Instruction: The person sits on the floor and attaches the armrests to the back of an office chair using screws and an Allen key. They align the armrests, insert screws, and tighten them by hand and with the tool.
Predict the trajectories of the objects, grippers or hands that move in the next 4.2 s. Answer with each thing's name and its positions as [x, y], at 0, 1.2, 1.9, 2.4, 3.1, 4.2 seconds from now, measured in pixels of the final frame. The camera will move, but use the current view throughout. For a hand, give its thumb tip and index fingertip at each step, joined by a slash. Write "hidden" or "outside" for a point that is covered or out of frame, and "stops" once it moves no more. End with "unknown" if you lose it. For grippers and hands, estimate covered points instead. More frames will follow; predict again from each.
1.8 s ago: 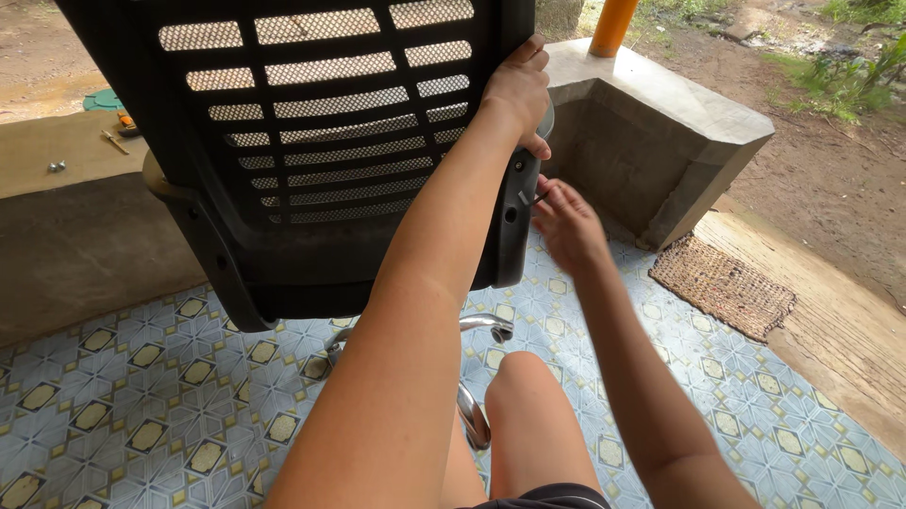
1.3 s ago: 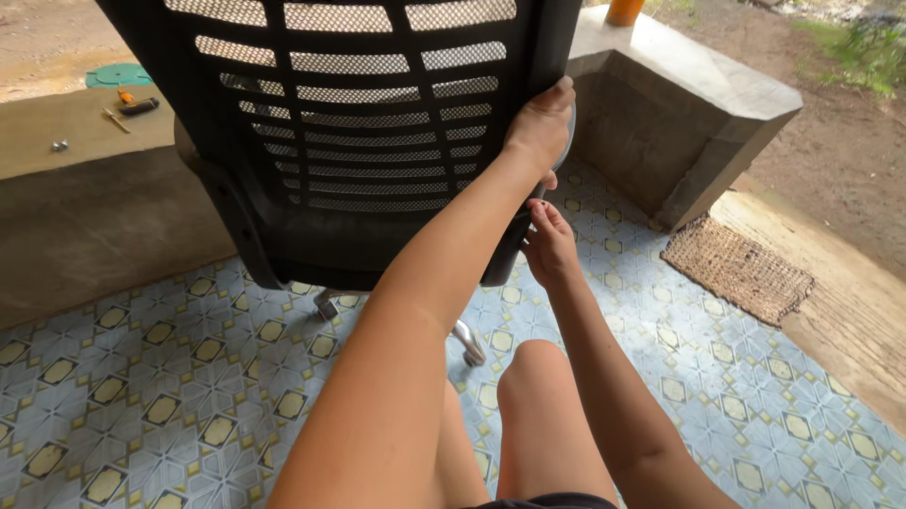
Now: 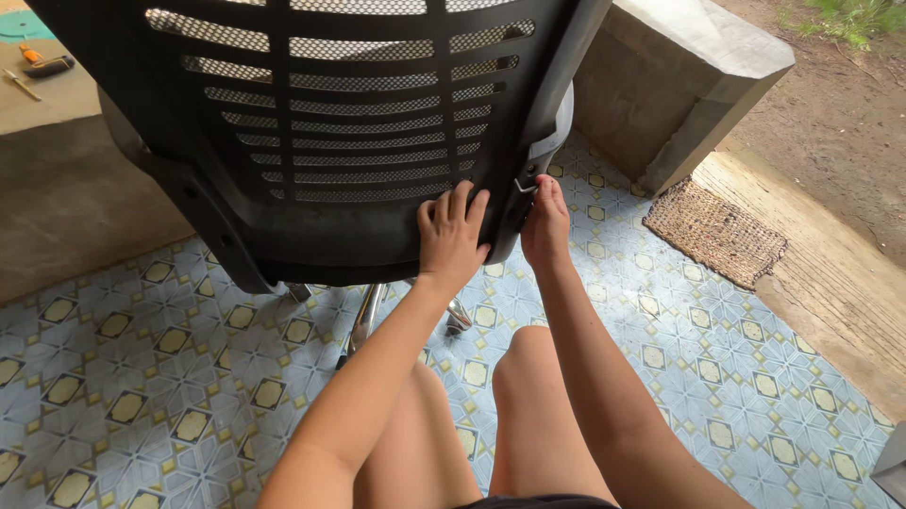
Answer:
black mesh-back office chair: [354, 148] [348, 162] [340, 161] [348, 155] [327, 142] [315, 132]
left hand: [487, 244]/[483, 192] [499, 218]/[484, 178] [506, 210]/[475, 157] [504, 210]/[466, 157] [494, 195]/[471, 146] [516, 138]/[528, 91]
right hand: [549, 182]/[536, 181] [541, 143]/[530, 142] [537, 147]/[515, 145] [536, 159]/[520, 164] [528, 162]/[515, 172] [519, 163]/[508, 178]

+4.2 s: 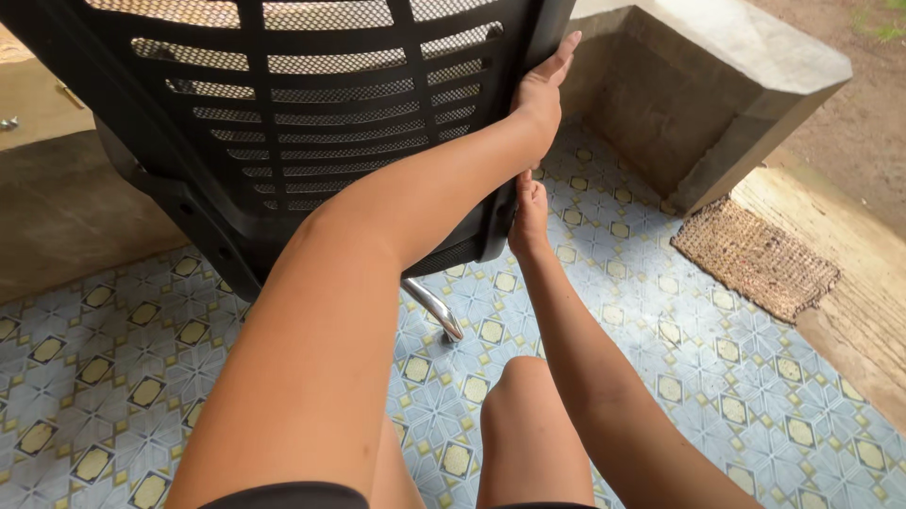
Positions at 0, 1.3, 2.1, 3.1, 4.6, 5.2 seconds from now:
left hand: [523, 151]/[538, 103] [529, 171]/[526, 124] [534, 162]/[529, 124] [540, 139]/[529, 122] [525, 164]/[520, 116] [526, 137]/[518, 124]
right hand: [529, 175]/[519, 190] [552, 198]/[547, 198] [548, 181]/[544, 184] [533, 175]/[530, 176] [542, 177]/[539, 181] [523, 176]/[524, 175]

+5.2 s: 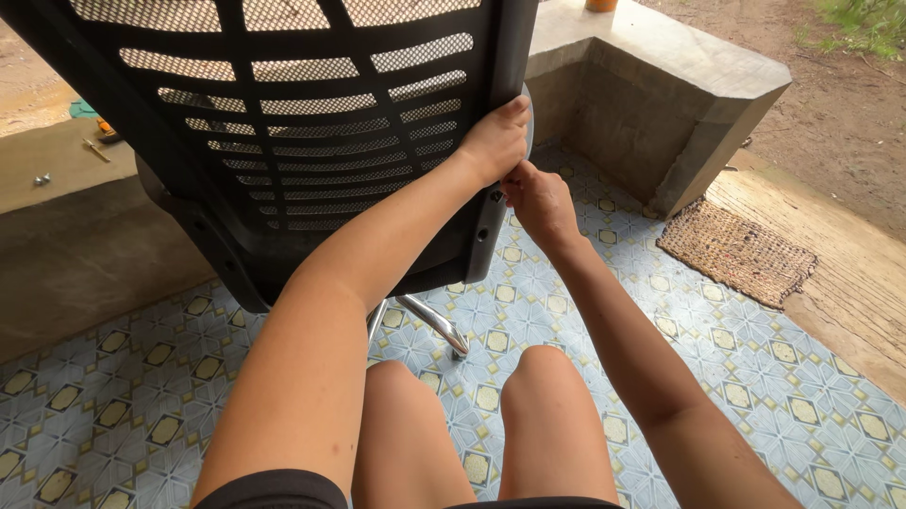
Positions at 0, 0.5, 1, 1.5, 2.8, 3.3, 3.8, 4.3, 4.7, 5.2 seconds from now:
black mesh-back office chair: [319, 158] [313, 137] [306, 137] [304, 155] [302, 149] [295, 154] [300, 149] [301, 170] [316, 182] [326, 176]
metal Allen key: [506, 200] [504, 204] [505, 198] [505, 195] [496, 206] [491, 219] [487, 231] [464, 231] [463, 229] [467, 221]
left hand: [509, 151]/[500, 139] [506, 182]/[498, 142] [501, 182]/[493, 144] [499, 180]/[490, 141] [495, 182]/[488, 150] [487, 194]/[484, 157] [488, 194]/[484, 151] [498, 190]/[520, 149] [423, 293]/[410, 276] [341, 291]/[358, 274]
right hand: [508, 183]/[508, 182] [514, 210]/[508, 214] [517, 190]/[517, 195] [519, 186]/[519, 190] [506, 196]/[509, 198] [502, 202]/[501, 206] [504, 232]/[499, 230] [483, 228]/[482, 228] [482, 227]/[481, 226] [487, 223]/[486, 221]

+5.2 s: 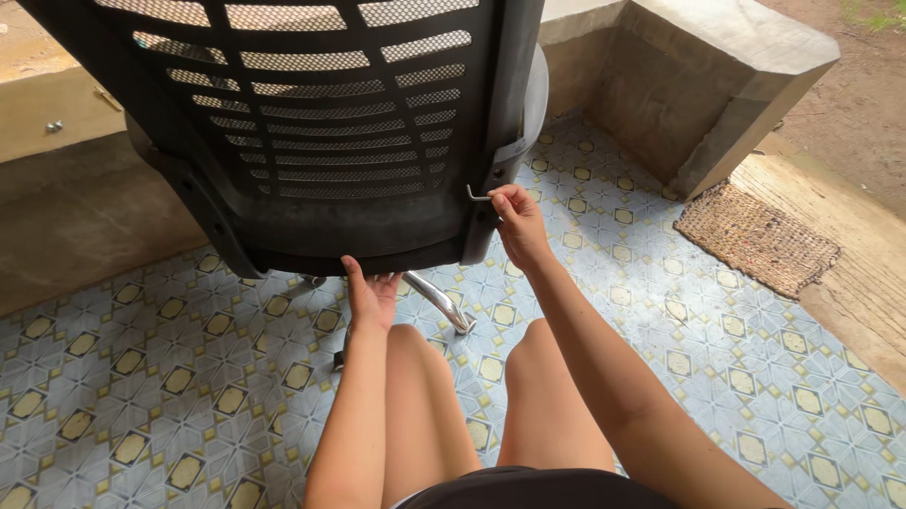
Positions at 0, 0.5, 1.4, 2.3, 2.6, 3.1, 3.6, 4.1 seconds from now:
black mesh-back office chair: [333, 141] [313, 135] [267, 135] [290, 110] [306, 104] [327, 110] [286, 95] [269, 86]
metal Allen key: [477, 197] [474, 182] [437, 124] [443, 74] [444, 76] [440, 86] [435, 90] [419, 98]
left hand: [346, 261]/[365, 245] [354, 264]/[365, 257] [318, 233]/[349, 239] [328, 202]/[348, 215] [340, 212]/[359, 247] [332, 218]/[351, 262] [310, 228]/[336, 262] [287, 226]/[323, 256]
right hand: [497, 199]/[496, 198] [493, 186]/[490, 185] [456, 127]/[453, 128] [462, 77]/[457, 82] [463, 78]/[456, 82] [460, 90]/[453, 93] [455, 97]/[450, 97] [441, 102]/[439, 104]

